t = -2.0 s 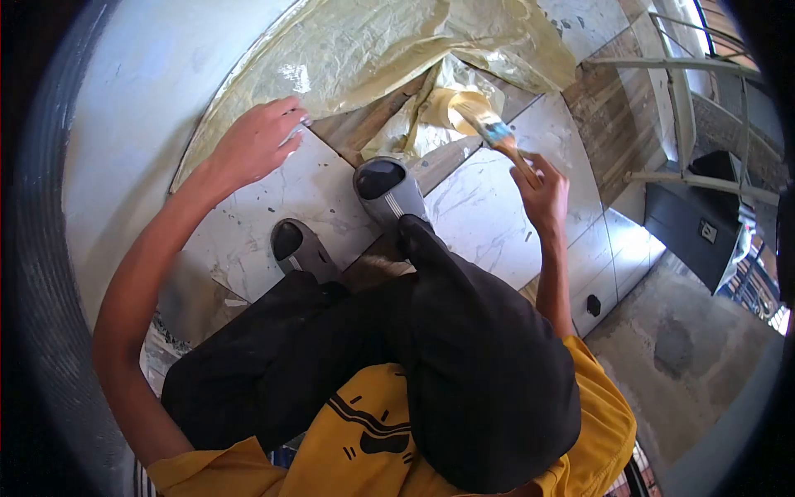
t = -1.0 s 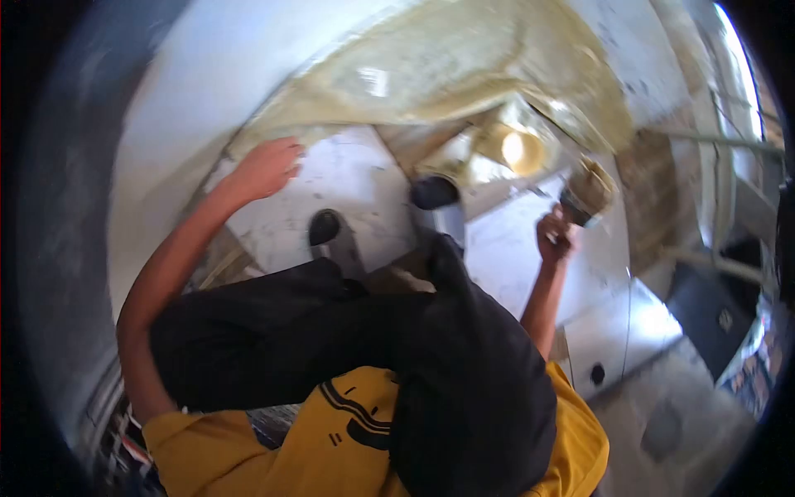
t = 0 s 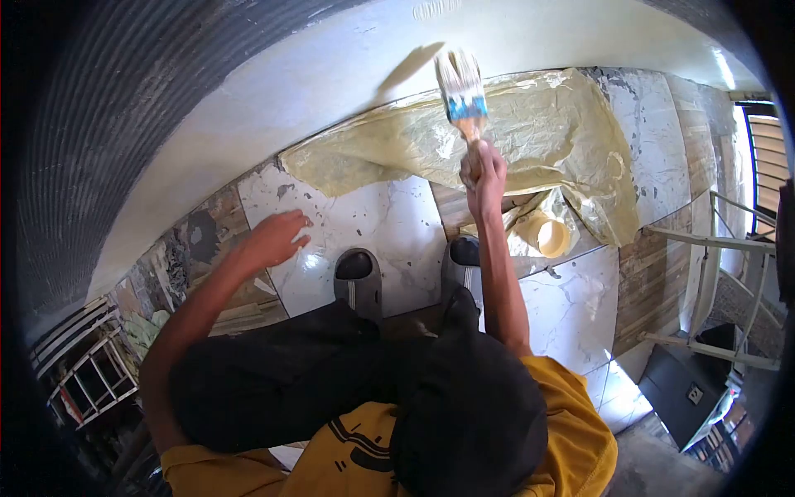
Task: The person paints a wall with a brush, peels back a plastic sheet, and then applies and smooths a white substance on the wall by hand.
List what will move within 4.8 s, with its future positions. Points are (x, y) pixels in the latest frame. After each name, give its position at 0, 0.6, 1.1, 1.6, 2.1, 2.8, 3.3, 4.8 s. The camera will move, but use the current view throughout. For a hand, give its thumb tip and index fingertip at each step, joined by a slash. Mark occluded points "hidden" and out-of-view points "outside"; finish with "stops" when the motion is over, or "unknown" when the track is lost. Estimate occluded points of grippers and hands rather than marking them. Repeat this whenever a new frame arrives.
wooden-handled paintbrush with blue band: (467, 111) (469, 127) (466, 102) (458, 108) (483, 81) (477, 98) (455, 101) (513, 93)
left hand: (306, 239)/(306, 226) (319, 237)/(321, 225) (331, 225)/(333, 216) (344, 225)/(345, 214) (356, 217)/(354, 207) (354, 219)/(354, 208) (345, 211)/(343, 201) (338, 214)/(336, 205)
right hand: (479, 146)/(466, 143) (472, 162)/(484, 153) (468, 139)/(478, 128) (466, 143)/(475, 130) (478, 136)/(497, 127) (476, 150)/(491, 135) (464, 137)/(470, 126) (512, 130)/(523, 121)

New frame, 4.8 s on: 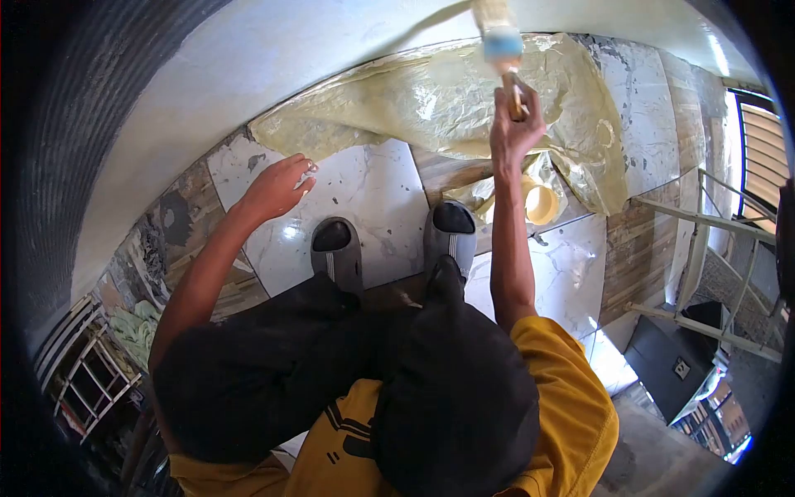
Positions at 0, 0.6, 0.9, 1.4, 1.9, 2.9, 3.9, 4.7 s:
wooden-handled paintbrush with blue band: (503, 51) (469, 28) (480, 74) (476, 28) (440, 61) (438, 80) (419, 21) (423, 69)
left hand: (312, 182)/(309, 173) (316, 178)/(313, 168) (280, 176)/(280, 161) (270, 156)/(271, 140) (258, 156)/(254, 145) (283, 169)/(276, 162) (287, 175)/(277, 170) (288, 173)/(278, 168)
right hand: (501, 89)/(513, 80) (473, 74)/(485, 64) (487, 112)/(498, 102) (479, 76)/(492, 63) (454, 97)/(461, 85) (451, 110)/(458, 101) (430, 74)/(434, 48) (436, 112)/(434, 102)

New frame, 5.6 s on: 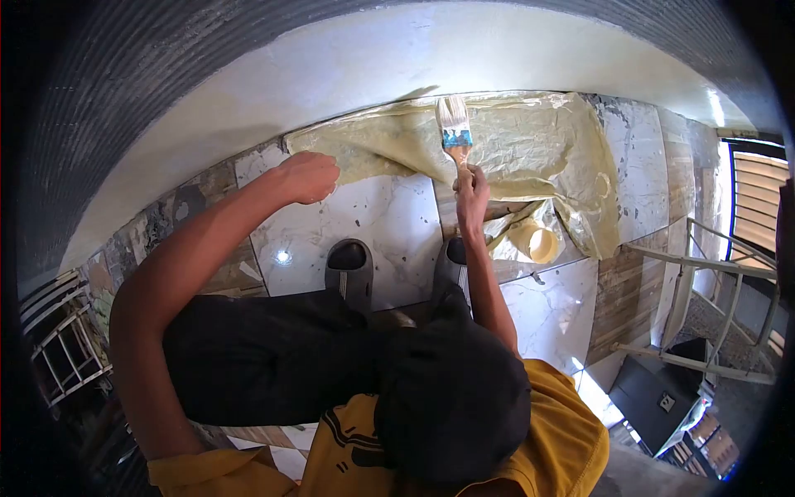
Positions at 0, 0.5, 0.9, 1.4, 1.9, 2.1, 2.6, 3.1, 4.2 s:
wooden-handled paintbrush with blue band: (457, 140) (470, 133) (455, 96) (475, 61) (491, 63) (487, 108) (448, 82) (464, 86) (501, 86)
right hand: (464, 172)/(459, 173) (476, 170)/(487, 159) (467, 131)/(473, 119) (485, 112)/(497, 94) (496, 117)/(507, 104) (499, 156)/(498, 149) (462, 119)/(453, 127) (473, 122)/(463, 136) (493, 130)/(510, 116)

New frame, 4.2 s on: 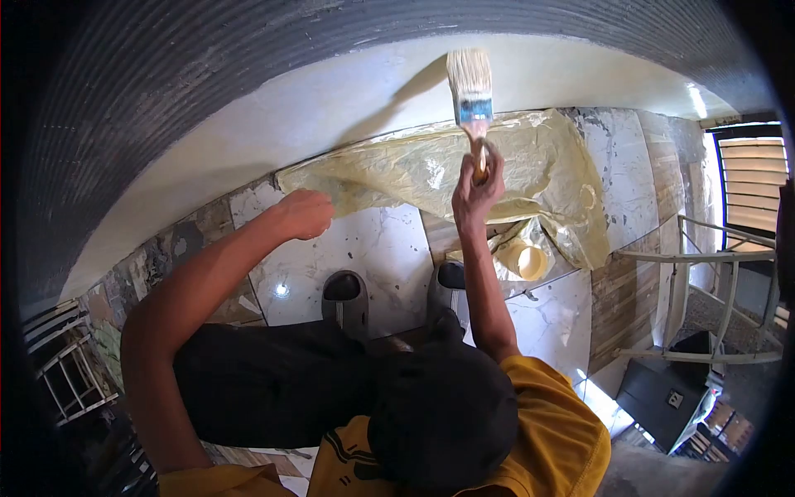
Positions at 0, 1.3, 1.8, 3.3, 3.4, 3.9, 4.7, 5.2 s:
wooden-handled paintbrush with blue band: (475, 114) (444, 124) (441, 115) (427, 127) (437, 114) (421, 154) (440, 147) (457, 155)
right hand: (470, 157)/(485, 143) (441, 171)/(454, 154) (442, 165)/(455, 148) (432, 174)/(443, 155) (435, 167)/(446, 149) (428, 189)/(435, 173) (442, 180)/(448, 172) (458, 188)/(463, 180)

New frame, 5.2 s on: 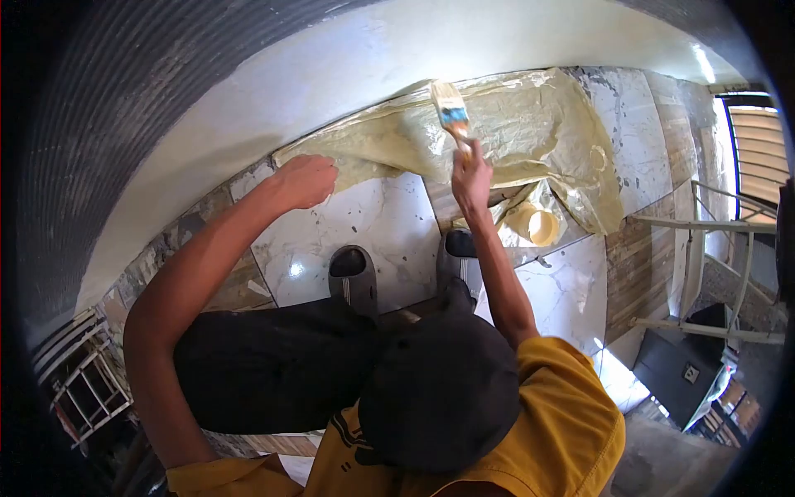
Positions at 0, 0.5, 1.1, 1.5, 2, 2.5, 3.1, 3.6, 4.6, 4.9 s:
wooden-handled paintbrush with blue band: (455, 118) (442, 92) (569, 246) (553, 253) (551, 257) (553, 264) (565, 217) (402, 88) (402, 111) (408, 77)
left hand: (329, 187)/(319, 185) (338, 185)/(328, 183) (374, 162)/(369, 155) (396, 157)/(394, 149) (395, 152)/(391, 144) (388, 153)/(384, 146) (375, 172)/(367, 171) (312, 213)/(304, 213) (299, 223)/(291, 220) (302, 221)/(294, 222)
right hand: (459, 152)/(464, 143) (446, 126)/(450, 115) (569, 275)/(574, 273) (558, 280)/(563, 277) (556, 285)/(561, 283) (561, 291)/(550, 288) (558, 240)/(544, 236) (408, 129)/(417, 114) (404, 147)/(418, 132) (405, 120)/(420, 104)

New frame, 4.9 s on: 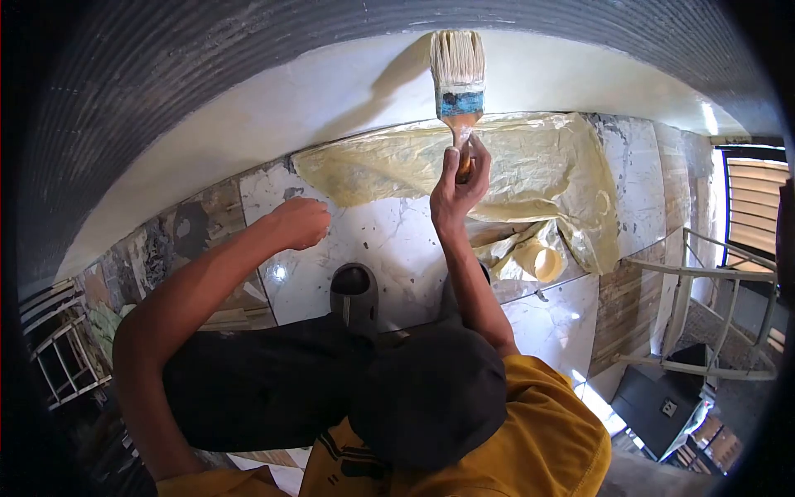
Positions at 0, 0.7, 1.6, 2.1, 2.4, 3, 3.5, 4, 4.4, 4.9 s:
wooden-handled paintbrush with blue band: (461, 107) (442, 142) (442, 140) (450, 160) (454, 110) (441, 118) (453, 162) (457, 162) (474, 151) (493, 150)
left hand: (321, 231)/(312, 231) (320, 231)/(312, 229) (317, 234)/(310, 229) (318, 235)/(309, 232) (325, 231)/(316, 226) (327, 229)/(318, 225) (321, 233)/(313, 228) (332, 228)/(324, 224) (343, 221)/(333, 220) (340, 225)/(333, 220)
right hand: (451, 148)/(467, 136) (443, 174)/(450, 166) (440, 179)/(453, 166) (449, 194)/(457, 186) (452, 148)/(460, 140) (443, 155)/(449, 148) (453, 196)/(459, 190) (458, 195)/(456, 194) (483, 175)/(469, 176) (503, 181)/(486, 181)

